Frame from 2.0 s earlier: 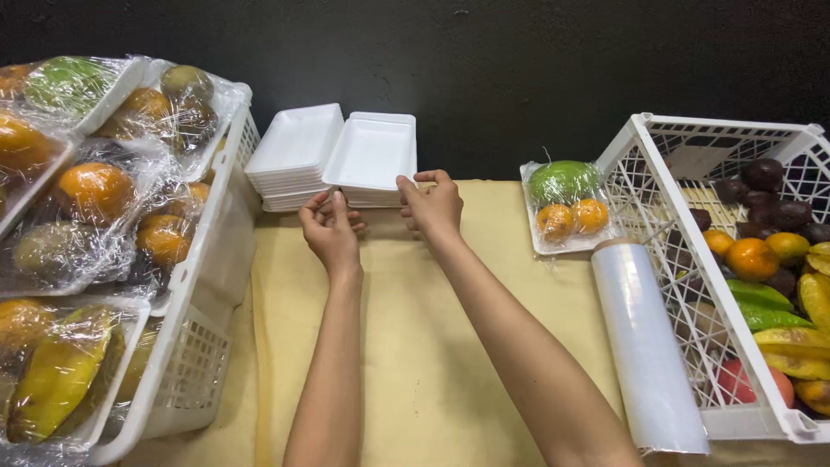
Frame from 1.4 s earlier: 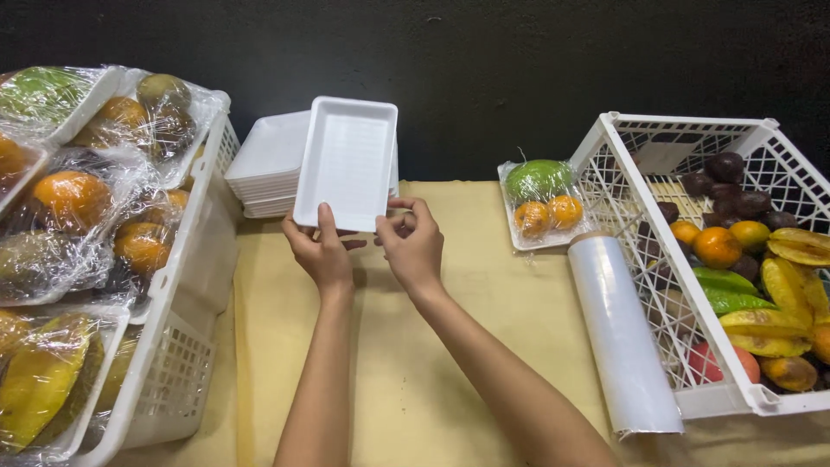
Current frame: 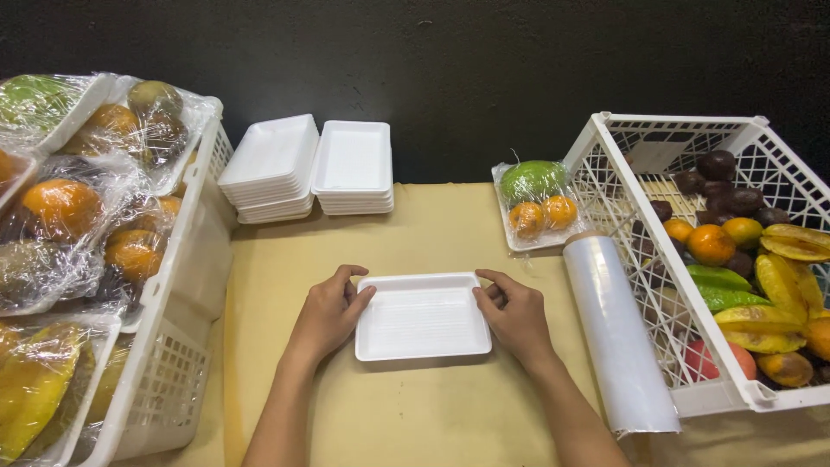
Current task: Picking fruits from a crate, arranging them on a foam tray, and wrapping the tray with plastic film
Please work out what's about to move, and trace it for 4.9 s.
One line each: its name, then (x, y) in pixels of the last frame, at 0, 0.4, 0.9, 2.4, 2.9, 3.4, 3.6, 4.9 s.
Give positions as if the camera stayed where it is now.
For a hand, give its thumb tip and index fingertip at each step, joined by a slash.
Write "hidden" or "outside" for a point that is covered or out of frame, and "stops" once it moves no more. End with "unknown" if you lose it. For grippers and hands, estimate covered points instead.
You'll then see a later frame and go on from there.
green starfruit: (717, 278) (717, 278) (717, 278) (717, 278) (731, 266) (704, 222) (600, 252) (379, 317)
left hand: (368, 292)/(364, 275) (368, 290)/(363, 273) (365, 283)/(360, 268) (508, 351)/(517, 332) (504, 353)/(512, 335) (605, 287)/(609, 247) (575, 273)/(570, 241) (362, 315)/(356, 320)
right hand: (479, 292)/(478, 275) (493, 283)/(486, 265) (631, 390)/(619, 352) (747, 268)/(757, 257) (754, 267)/(751, 260) (733, 226)/(744, 221) (629, 255)/(637, 250) (390, 317)/(391, 289)

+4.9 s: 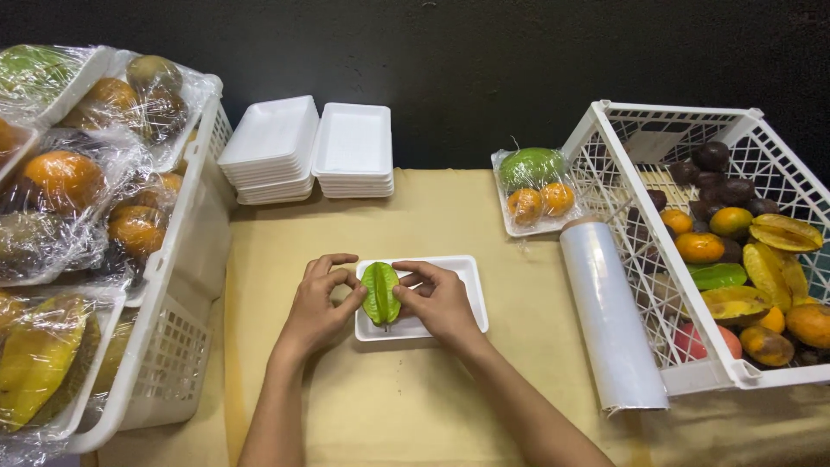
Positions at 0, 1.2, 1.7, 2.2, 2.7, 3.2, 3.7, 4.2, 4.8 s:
larger orange tangerine: (700, 246) (700, 246) (700, 246) (700, 246) (712, 243) (750, 198) (648, 222) (511, 239) (418, 268)
left hand: (363, 290)/(357, 295) (366, 293)/(360, 294) (362, 280)/(359, 290) (373, 272)/(372, 263) (496, 293)/(498, 283) (533, 284)/(537, 271) (622, 248)/(608, 204) (506, 246)/(497, 208) (392, 268)/(399, 256)
right hand: (391, 292)/(392, 266) (398, 295)/(404, 272) (546, 292)/(539, 247) (737, 217)/(741, 194) (683, 249)/(703, 224) (724, 213)/(738, 170) (616, 257)/(637, 188) (491, 273)/(517, 200) (415, 293)/(419, 247)

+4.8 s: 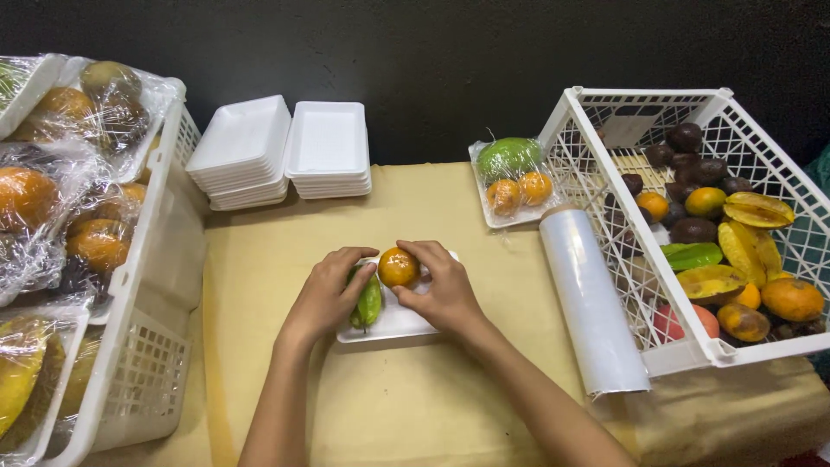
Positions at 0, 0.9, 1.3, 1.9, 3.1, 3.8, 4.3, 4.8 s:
dark purple round fruit: hidden hidden hidden hidden (680, 169) (552, 226) (427, 308) (398, 320)
left hand: (371, 268)/(378, 256) (371, 269)/(379, 262) (373, 272)/(380, 262) (378, 260)/(383, 243) (602, 230)/(606, 198) (543, 242)/(546, 193) (401, 282)/(407, 266) (378, 309)/(387, 273)
right hand: (397, 292)/(399, 245) (392, 302)/(400, 255) (433, 297)/(429, 245) (715, 143)/(740, 96) (690, 194)/(683, 147) (568, 261)/(550, 199) (431, 337)/(430, 284) (407, 344)/(402, 301)

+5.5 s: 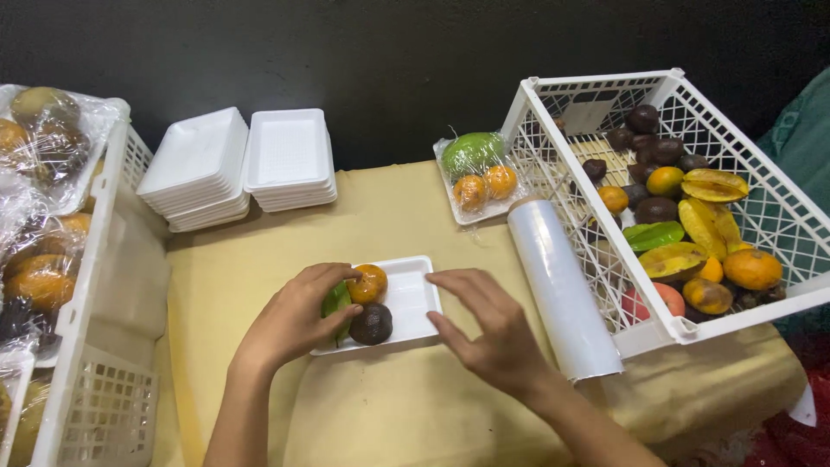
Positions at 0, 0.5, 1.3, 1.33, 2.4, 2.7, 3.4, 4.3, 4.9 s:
smaller orange tangerine: (612, 198) (612, 198) (608, 200) (608, 201) (623, 147) (564, 200) (417, 282) (406, 297) (401, 298)
left hand: (353, 310)/(358, 277) (421, 316)/(427, 283) (537, 315)/(543, 287) (541, 314)/(547, 287) (557, 307)/(567, 282) (540, 257)/(534, 197) (413, 288)/(410, 256) (386, 331)/(386, 285) (421, 296)/(422, 259)
right hand: (430, 314)/(430, 279) (666, 149)/(664, 120) (617, 192)/(624, 176) (613, 195)/(619, 180) (624, 156)/(633, 126) (583, 198)/(569, 170) (422, 304)/(424, 259) (416, 318)/(412, 282) (522, 267)/(528, 231)

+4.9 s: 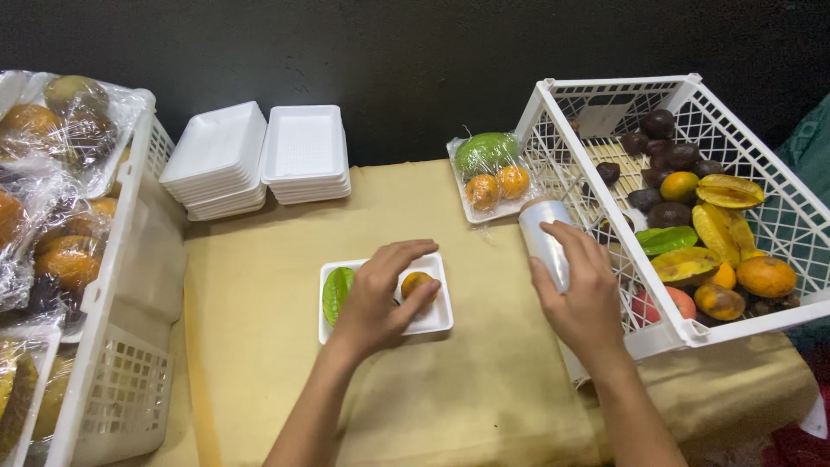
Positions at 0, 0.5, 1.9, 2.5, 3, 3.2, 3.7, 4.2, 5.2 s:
roll of plastic film: (567, 287) (569, 286) (497, 232) (467, 243) (458, 247) (457, 243) (472, 237) (474, 238) (511, 220)
left hand: (435, 286)/(437, 250) (527, 318)/(518, 272) (507, 284)/(448, 214) (422, 191)/(413, 179) (401, 160)/(403, 171) (383, 176)/(393, 190) (434, 191)/(426, 197) (431, 187)/(426, 191) (466, 211)/(463, 220)
right hand: (535, 262)/(543, 226) (553, 271)/(558, 237) (527, 200)/(483, 222) (490, 223)/(468, 238) (481, 250)/(460, 207) (475, 255)/(467, 201) (479, 254)/(487, 194) (492, 255)/(511, 195) (522, 235)/(557, 179)

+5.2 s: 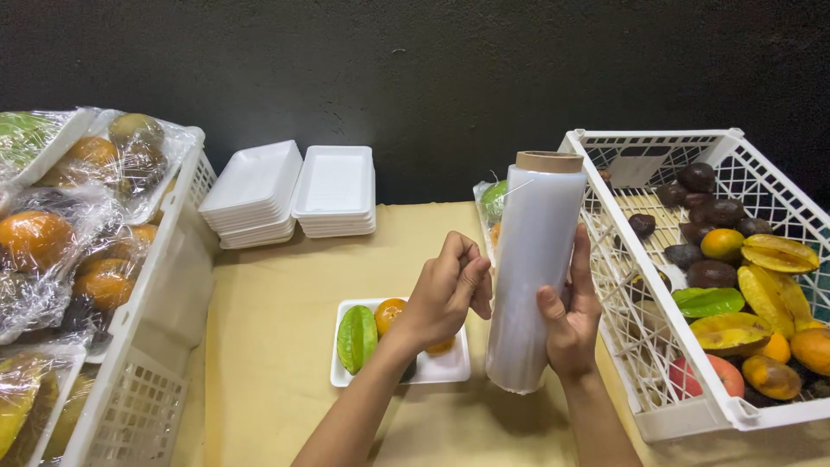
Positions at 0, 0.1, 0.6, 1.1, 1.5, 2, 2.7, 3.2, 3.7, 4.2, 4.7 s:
roll of plastic film: (533, 271) (532, 273) (549, 266) (553, 261) (562, 266) (569, 263) (587, 256) (592, 255) stops
left hand: (486, 259)/(483, 268) (486, 258)/(483, 266) (515, 290)/(505, 294) (495, 264)/(489, 268) (488, 264)/(494, 230) (516, 290)/(492, 234) (515, 320)/(512, 314) (517, 318)/(515, 310) (529, 339)/(527, 312) (530, 333)/(517, 331) (509, 371)/(515, 329)
right hand: (545, 288)/(584, 231) (545, 286)/(583, 230) (557, 275)/(610, 222) (558, 291)/(621, 228) (571, 282)/(623, 221) (586, 277)/(624, 211) (599, 273)/(642, 210) (602, 272)/(649, 213) stops

